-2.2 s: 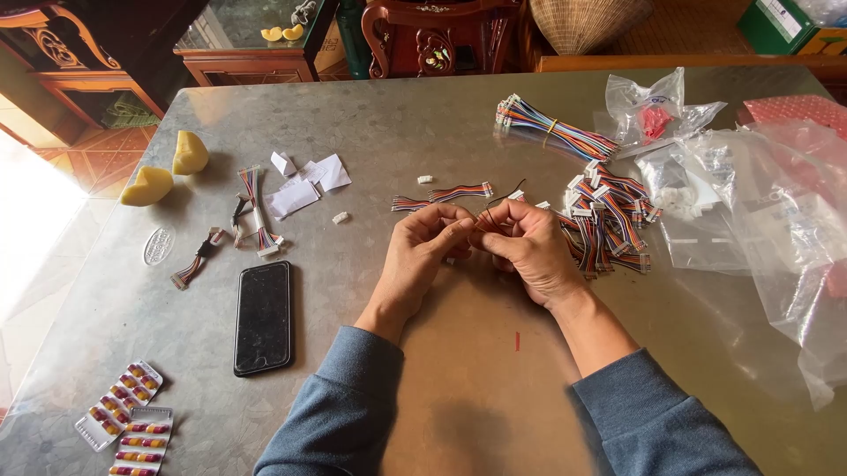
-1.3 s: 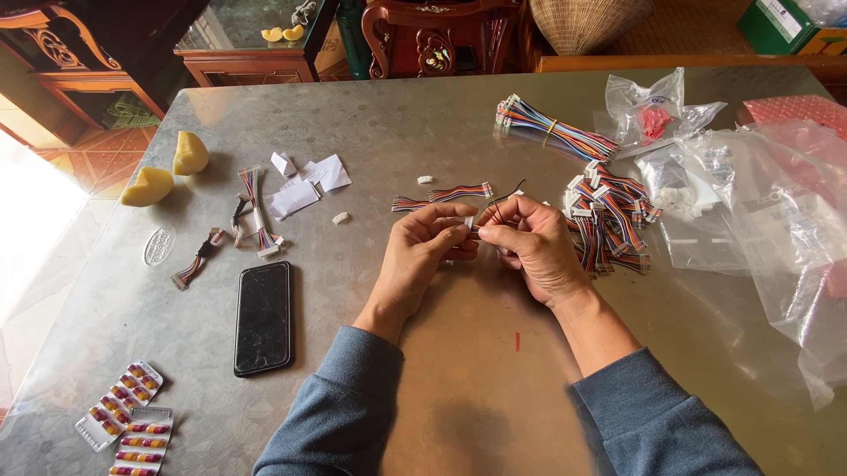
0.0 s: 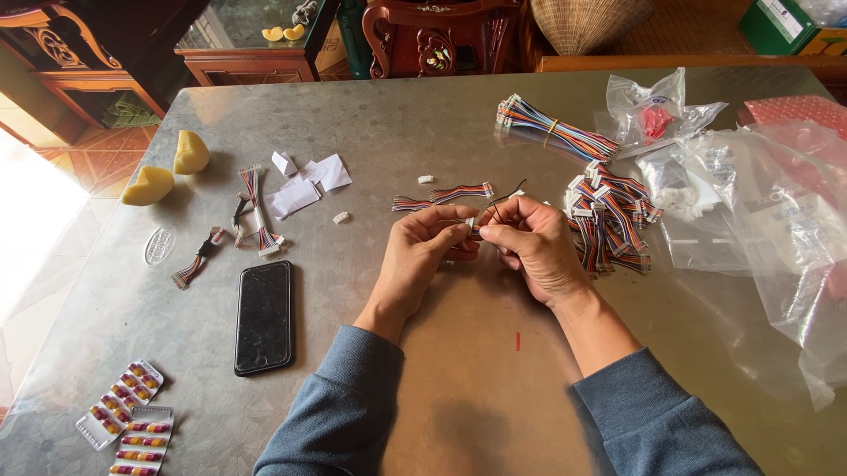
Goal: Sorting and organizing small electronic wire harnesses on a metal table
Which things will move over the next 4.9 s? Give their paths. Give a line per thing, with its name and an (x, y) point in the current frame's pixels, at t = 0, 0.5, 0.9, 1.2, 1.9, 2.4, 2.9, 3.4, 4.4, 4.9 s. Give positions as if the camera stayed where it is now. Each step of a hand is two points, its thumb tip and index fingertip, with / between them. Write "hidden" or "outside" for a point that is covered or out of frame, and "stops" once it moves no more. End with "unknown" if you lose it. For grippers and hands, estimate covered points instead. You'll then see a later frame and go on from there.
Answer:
multicolored wire harness with loose black lead: (487, 225) (487, 227) (487, 227) (487, 227) (489, 228) (488, 228) (488, 227) (488, 228) (519, 218) hidden
short multicolored wire harness: (443, 196) (443, 196) (443, 196) (443, 196) (443, 196) (443, 196) (443, 196) (443, 196) (443, 196) (465, 218)
left hand: (466, 228)/(473, 211) (466, 229)/(473, 212) (466, 228)/(473, 211) (467, 228)/(473, 211) (470, 227)/(477, 212) (468, 228)/(474, 212) (468, 228)/(474, 211) (467, 227)/(474, 212) (456, 240)/(457, 208) (420, 227)/(433, 219)
right hand: (481, 232)/(492, 229) (485, 224)/(494, 223) (484, 235)/(495, 232) (483, 236)/(494, 232) (489, 218)/(493, 216) (484, 236)/(493, 232) (481, 237)/(492, 232) (483, 236)/(493, 233) (509, 227)/(515, 221) (486, 237)/(476, 221)

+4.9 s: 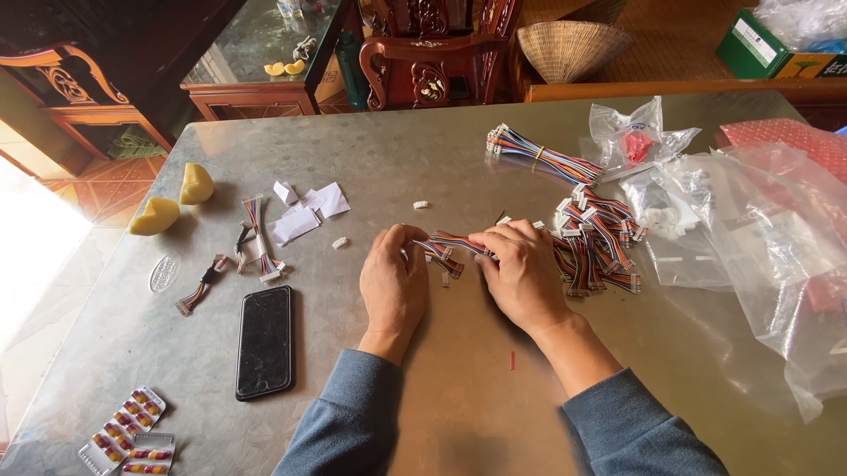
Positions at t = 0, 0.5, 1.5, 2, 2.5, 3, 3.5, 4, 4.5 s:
short multicolored wire harness: (457, 241) (471, 239) (499, 216) (469, 230) (468, 233) (490, 227) (493, 230) (490, 234) (484, 239)
small white connector housing: (445, 279) (445, 279) (445, 279) (445, 277) (445, 275) (446, 274) (454, 245) (450, 234) (453, 234)
left hand: (416, 250)/(428, 242) (419, 250)/(435, 244) (445, 258)/(458, 249) (461, 249)/(464, 245) (463, 249)/(466, 250) (461, 277)/(452, 271) (463, 247)/(459, 236) (450, 235)/(457, 222) (450, 238)/(457, 224)
right hand: (479, 258)/(469, 243) (475, 258)/(483, 242) (504, 221)/(510, 220) (474, 234)/(480, 218) (476, 228)/(486, 222) (487, 233)/(491, 232) (487, 244)/(487, 237) (471, 245)/(476, 240) (468, 249)/(473, 245)

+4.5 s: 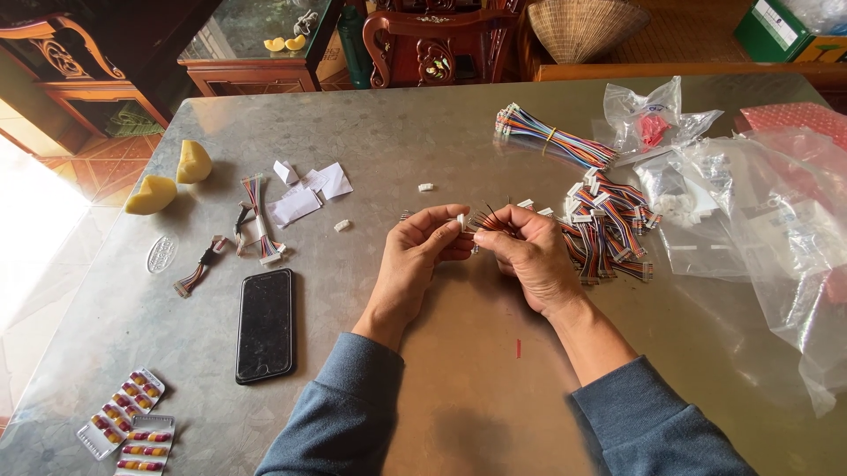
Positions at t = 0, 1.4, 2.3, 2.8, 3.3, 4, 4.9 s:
left hand: (456, 223)/(463, 209) (467, 226)/(469, 224) (464, 237)/(472, 212) (465, 236)/(473, 211) (458, 236)/(470, 217) (468, 227)/(473, 227) (464, 238)/(474, 214)

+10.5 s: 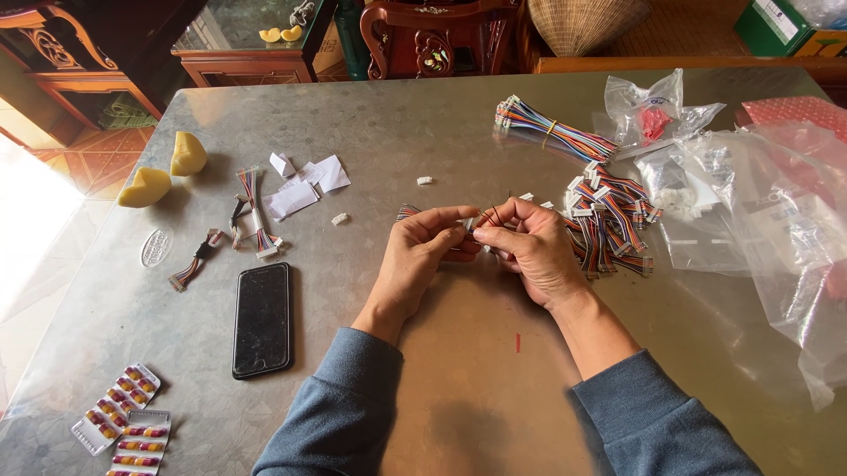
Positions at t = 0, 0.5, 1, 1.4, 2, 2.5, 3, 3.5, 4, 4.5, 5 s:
right hand: (478, 235)/(487, 233) (477, 235)/(487, 234) (478, 235)/(489, 233) (477, 233)/(490, 232) (482, 231)/(491, 229) (480, 238)/(489, 234) (487, 220)/(492, 217) (482, 235)/(490, 233) stops

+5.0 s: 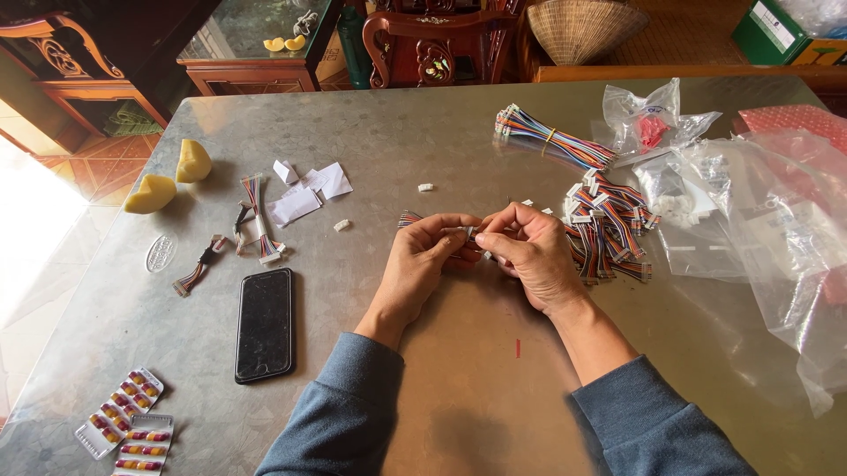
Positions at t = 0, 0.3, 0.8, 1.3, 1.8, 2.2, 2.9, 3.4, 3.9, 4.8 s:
short multicolored wire harness: (487, 237) (486, 238) (512, 233) hidden hidden hidden hidden hidden hidden hidden
short multicolored wire harness: hidden hidden (438, 229) (434, 229) (441, 227) (470, 202) (470, 216) (503, 211) (493, 221) (485, 228)
small white connector housing: (470, 233) (478, 230) (489, 226) hidden hidden hidden hidden hidden hidden hidden
small white connector housing: hidden hidden (430, 246) (430, 246) (430, 246) hidden hidden hidden (465, 226) (457, 224)
left hand: (464, 235)/(478, 219) (472, 233)/(469, 206) (389, 229)/(377, 194) (399, 236)/(414, 223) (417, 238)/(420, 217) (441, 218)/(427, 202) (473, 252)/(467, 251) (434, 257)/(429, 252) (458, 225)/(461, 217) (455, 229)/(459, 211)
right hand: (477, 241)/(487, 240) (486, 240)/(490, 238) (499, 233)/(506, 233) (473, 254)/(469, 251) (475, 245)/(472, 239) (493, 216)/(491, 215) (467, 223)/(471, 223) (499, 214)/(501, 214) (481, 228)/(487, 227) (474, 241)/(483, 237)

